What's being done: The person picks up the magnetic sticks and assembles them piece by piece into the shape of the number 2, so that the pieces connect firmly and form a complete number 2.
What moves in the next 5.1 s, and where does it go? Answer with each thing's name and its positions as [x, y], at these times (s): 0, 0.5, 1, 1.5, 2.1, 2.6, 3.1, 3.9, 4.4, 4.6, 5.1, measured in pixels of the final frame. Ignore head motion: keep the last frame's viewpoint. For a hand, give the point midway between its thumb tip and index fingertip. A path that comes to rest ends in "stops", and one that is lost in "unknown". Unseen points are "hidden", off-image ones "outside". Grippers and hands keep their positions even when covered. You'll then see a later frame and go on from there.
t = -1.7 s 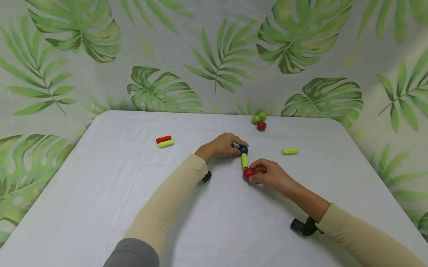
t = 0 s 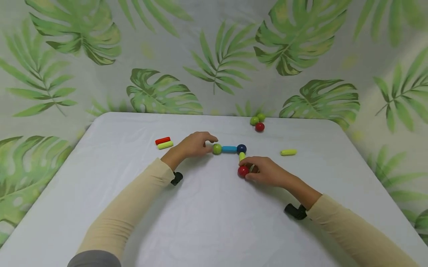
yellow magnetic stick: [165, 145] [165, 145] [165, 145] [167, 145] [167, 149] [175, 151] [196, 156] [209, 165] [212, 163] [217, 162] [228, 163]
left hand: [218, 145] [200, 148] [161, 146] [168, 145] [170, 149] [179, 151] [199, 156] [211, 166] [216, 163] [220, 162] [231, 163]

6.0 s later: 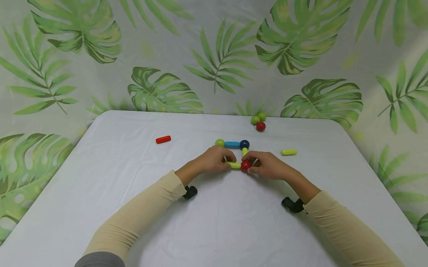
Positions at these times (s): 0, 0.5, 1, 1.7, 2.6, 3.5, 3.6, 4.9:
left hand: [235, 165] [235, 164] [226, 143] stops
right hand: [248, 166] [248, 166] [247, 166] [247, 166] [247, 166] [262, 131] [265, 126] [261, 128]

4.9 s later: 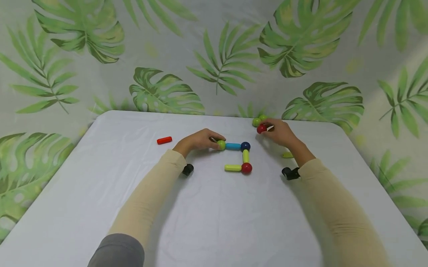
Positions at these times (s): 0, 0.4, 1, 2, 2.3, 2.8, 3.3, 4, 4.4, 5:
red magnetic ball: [261, 129] [246, 147] [219, 164] [220, 168] [220, 167] [220, 167] [220, 167] [218, 165] stops
left hand: [226, 144] [226, 144] [225, 144] [225, 144] [225, 144] [226, 144] [225, 143] [222, 140] [194, 140] [171, 144]
right hand: [262, 130] [247, 148] [223, 164] [223, 167] [229, 163] [258, 163] [254, 167] [248, 165] [234, 162] [220, 164]

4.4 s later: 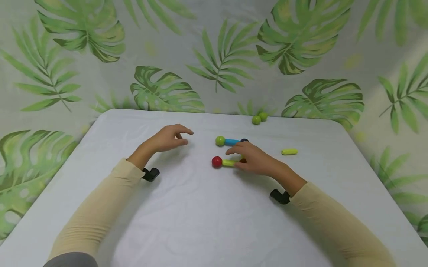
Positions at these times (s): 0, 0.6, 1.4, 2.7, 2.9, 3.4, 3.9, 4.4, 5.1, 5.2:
yellow magnetic stick: [229, 163] [227, 160] [228, 154] hidden hidden hidden hidden hidden hidden hidden
red magnetic stick: [164, 138] [164, 138] [165, 137] [167, 139] [168, 139] [172, 143] [196, 165] [210, 170] [217, 168] [217, 168]
left hand: [193, 138] [171, 142] [172, 137] [171, 139] [172, 140] [176, 144] [200, 162] [214, 167] [220, 165] [220, 165]
right hand: [233, 159] [219, 161] [222, 157] [222, 155] stops

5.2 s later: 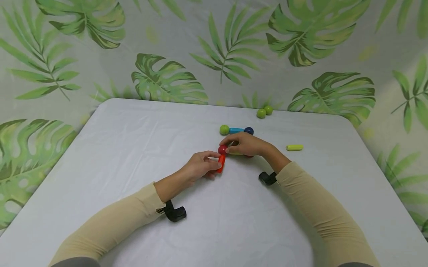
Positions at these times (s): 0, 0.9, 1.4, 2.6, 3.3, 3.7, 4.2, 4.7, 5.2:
left hand: [224, 161] [223, 160] [224, 160] [218, 156] [214, 149] [219, 147] [226, 149] stops
right hand: [226, 148] [226, 148] [226, 148] [226, 148] [268, 157] [285, 162] [303, 160] [310, 161] [311, 163]

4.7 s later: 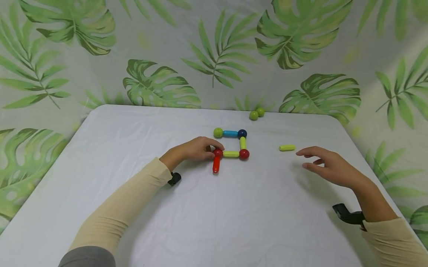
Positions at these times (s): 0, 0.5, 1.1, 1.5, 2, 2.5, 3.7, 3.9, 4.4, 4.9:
right hand: [301, 160] [302, 162] [300, 163] [298, 163] [295, 159] [289, 156] [261, 114] [259, 116] [255, 119] [255, 121]

